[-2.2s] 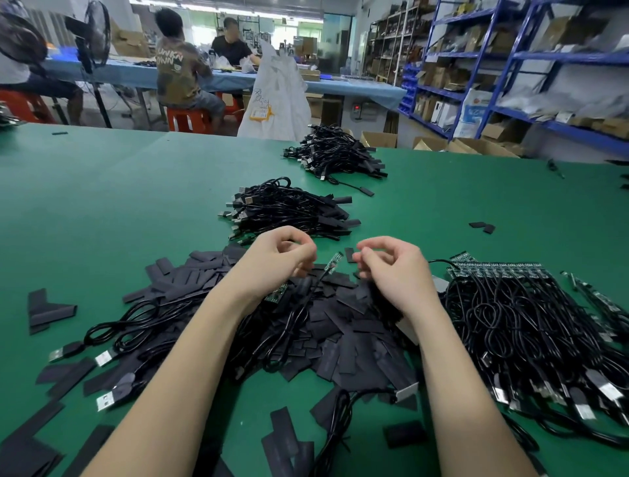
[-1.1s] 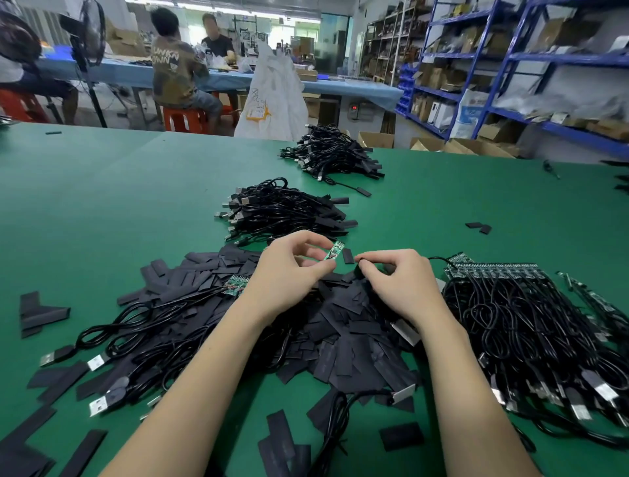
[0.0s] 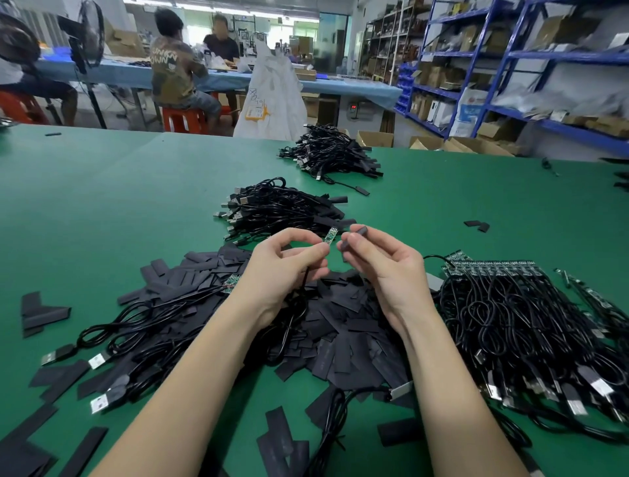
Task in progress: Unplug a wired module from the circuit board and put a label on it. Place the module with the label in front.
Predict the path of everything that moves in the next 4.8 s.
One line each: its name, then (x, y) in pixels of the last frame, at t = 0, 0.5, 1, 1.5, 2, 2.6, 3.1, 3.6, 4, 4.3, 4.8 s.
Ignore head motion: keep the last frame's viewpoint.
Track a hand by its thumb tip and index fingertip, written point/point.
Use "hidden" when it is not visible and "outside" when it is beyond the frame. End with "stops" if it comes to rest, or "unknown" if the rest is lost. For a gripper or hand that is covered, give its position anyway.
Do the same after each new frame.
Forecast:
black USB cable with small green module: (292, 313) (294, 314) (290, 315) (287, 315) (290, 314) (289, 309) (288, 309) (290, 308) (291, 307) (296, 305) (271, 237)
flat black sleeve label: (354, 237) (367, 227) (361, 233) (356, 243) (351, 240) (347, 238) (349, 237) (342, 236) (341, 236) (345, 234) (354, 165)
left hand: (328, 248)/(324, 245) (339, 257)/(336, 255) (336, 263)/(334, 258) (333, 266)/(332, 259) (335, 257)/(331, 253) (331, 257)/(325, 253) (333, 255)/(329, 253) (330, 257)/(325, 248) (331, 254)/(324, 250) (334, 260)/(327, 251) (328, 176)/(328, 175)
right hand: (352, 239)/(349, 229) (366, 228)/(362, 222) (360, 235)/(354, 226) (355, 245)/(349, 234) (350, 238)/(345, 234) (345, 237)/(340, 234) (348, 236)/(341, 232) (340, 235)/(345, 220) (339, 235)/(342, 219) (344, 234)/(347, 219) (376, 234)/(364, 234)

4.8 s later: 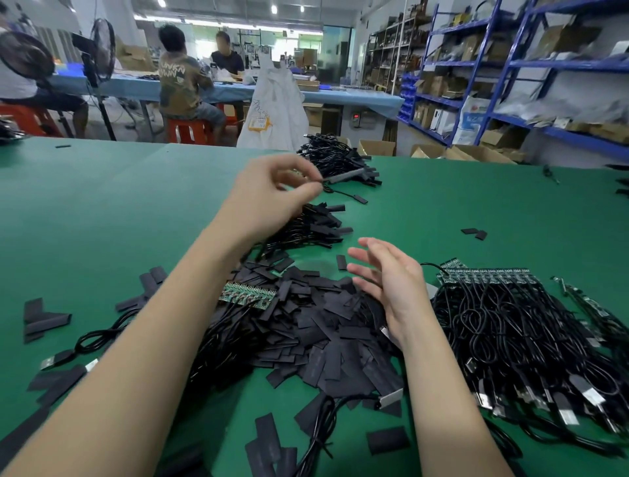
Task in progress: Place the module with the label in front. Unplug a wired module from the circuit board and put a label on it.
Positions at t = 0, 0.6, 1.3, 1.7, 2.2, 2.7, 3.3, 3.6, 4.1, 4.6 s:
black USB cable with small green module: (263, 246) (280, 222) hidden hidden hidden hidden hidden hidden hidden hidden
green circuit board strip with attached black cables: (247, 295) (247, 295) (247, 295) (247, 295) (243, 297) (253, 287) (260, 283) (263, 284) (270, 279) (270, 294)
left hand: (318, 187)/(319, 185) (304, 212)/(296, 202) (284, 234)/(281, 234) (278, 254)/(287, 259) (260, 275)/(265, 285) (270, 250)/(274, 264) (287, 224)/(281, 270) (286, 224)/(267, 275) (287, 220)/(290, 273) (311, 257)/(306, 255)
right hand: (368, 243)/(356, 242) (355, 247)/(341, 250) (350, 250)/(336, 253) (329, 258)/(320, 265) (274, 290)/(280, 293) (279, 267)/(281, 271) (280, 266)/(283, 268) (282, 269)/(286, 271) (288, 267)/(287, 268) (314, 246)/(313, 246)

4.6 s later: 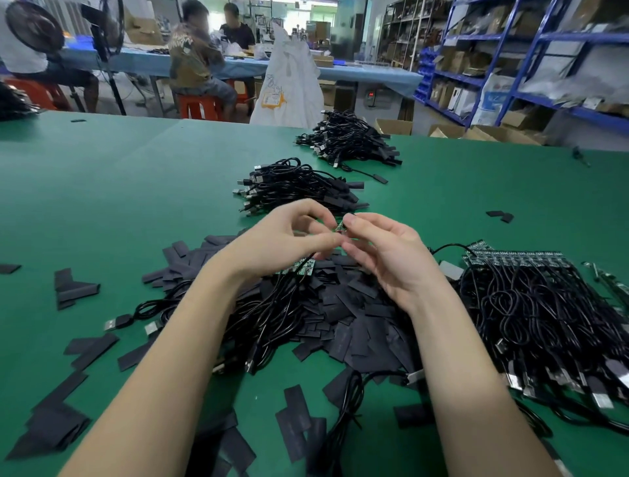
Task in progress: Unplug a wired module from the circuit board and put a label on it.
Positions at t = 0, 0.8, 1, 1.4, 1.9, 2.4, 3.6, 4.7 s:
flat black sleeve label: hidden hidden (333, 264) (347, 247) (367, 232) (380, 214) (370, 222) (370, 221)
left hand: (339, 233)/(334, 230) (325, 235)/(319, 234) (327, 240)/(322, 238) (336, 245)/(331, 243) (339, 248)/(338, 244) (348, 249)/(347, 248) (354, 248)/(347, 237) (354, 237)/(355, 230)
right hand: (342, 222)/(342, 221) (328, 302)/(328, 292) (335, 272)/(332, 264) (348, 260)/(343, 247) (365, 236)/(362, 224) (379, 219)/(373, 210) (371, 226)/(362, 217) (371, 224)/(361, 218)

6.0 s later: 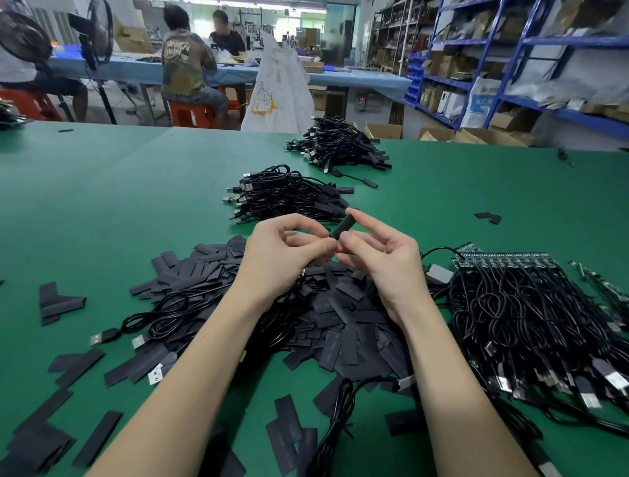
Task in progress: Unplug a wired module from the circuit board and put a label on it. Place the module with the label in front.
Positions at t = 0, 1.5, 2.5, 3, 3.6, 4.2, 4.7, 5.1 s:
green circuit board strip with attached black cables: hidden (284, 273) (284, 273) (280, 274) (280, 265) (280, 258) (270, 270) (270, 270)
black USB cable with small green module: (284, 307) (287, 195) hidden hidden hidden hidden hidden hidden
black USB cable with small green module: hidden hidden hidden hidden hidden (285, 304) (326, 296) (273, 304)
left hand: (334, 243)/(326, 237) (326, 140)/(334, 142) (307, 225)/(304, 247) (291, 239)/(277, 265) (289, 210)/(273, 262) (281, 200)/(277, 256) (297, 211)/(296, 223) (301, 239)/(301, 238)
right hand: (342, 237)/(347, 210) (395, 214)/(378, 216) (359, 230)/(348, 232) (292, 266)/(299, 263) (293, 256)/(294, 254) (290, 254)/(290, 251) (333, 225)/(331, 223) (332, 259)/(334, 255)

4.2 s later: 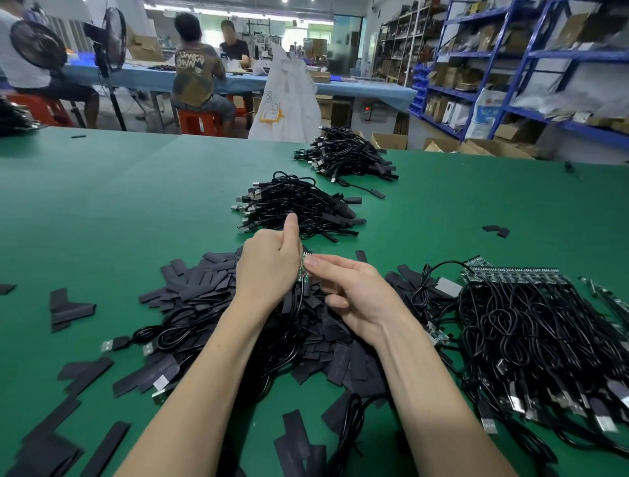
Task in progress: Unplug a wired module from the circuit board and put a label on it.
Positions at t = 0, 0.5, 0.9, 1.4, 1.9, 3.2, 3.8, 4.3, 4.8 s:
green circuit board strip with attached black cables: (291, 269) (280, 281) (280, 281) hidden hidden hidden hidden hidden hidden
black USB cable with small green module: (296, 317) (338, 310) (283, 315) (278, 321) (281, 321) (295, 322) (300, 321) stops
flat black sleeve label: hidden hidden hidden hidden (344, 299) (350, 254) (381, 236) (379, 240) (379, 241)
left hand: (293, 212)/(288, 267) (309, 223)/(307, 235) (312, 250)/(312, 250) (309, 256)/(308, 259) (316, 257)/(316, 259) (335, 259)/(334, 256) (347, 265)/(349, 265) (348, 267)/(352, 263) (351, 265)/(358, 263)
right hand: (302, 266)/(301, 263) (345, 238)/(343, 236) (343, 271)/(344, 268) (348, 307)/(335, 291) (340, 305)/(343, 298) (340, 267)/(349, 256) (377, 245)/(375, 235) (376, 249)/(371, 237) (375, 249)/(369, 237)

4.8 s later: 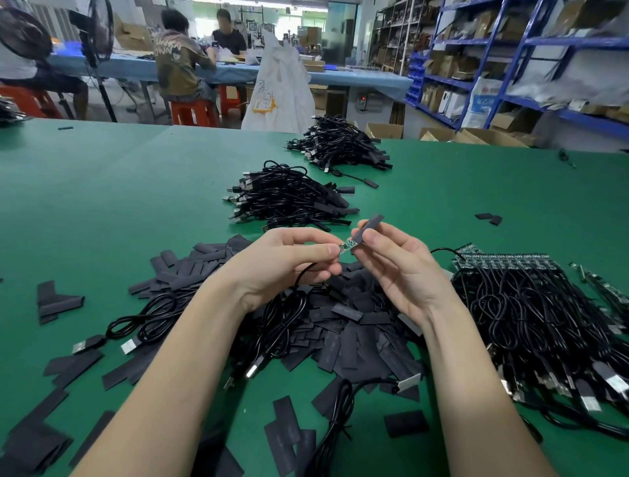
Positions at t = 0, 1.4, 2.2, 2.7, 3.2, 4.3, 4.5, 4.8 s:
black USB cable with small green module: (290, 307) (296, 302) (293, 304) (294, 303) (299, 297) (300, 295) (304, 293) (306, 294)
flat black sleeve label: (368, 228) (376, 220) (374, 226) (363, 230) (363, 229) (360, 226) (359, 219) (361, 220)
left hand: (340, 252)/(347, 250) (342, 242)/(348, 239) (341, 246)/(347, 241) (343, 245)/(347, 241) (340, 249)/(338, 242) (345, 241)/(342, 234) stops
right hand: (364, 236)/(358, 224) (371, 225)/(370, 214) (372, 232)/(366, 221) (361, 237)/(358, 222) (359, 235)/(355, 224) (356, 230)/(352, 216) (360, 216)/(364, 196) (358, 219)/(363, 200)

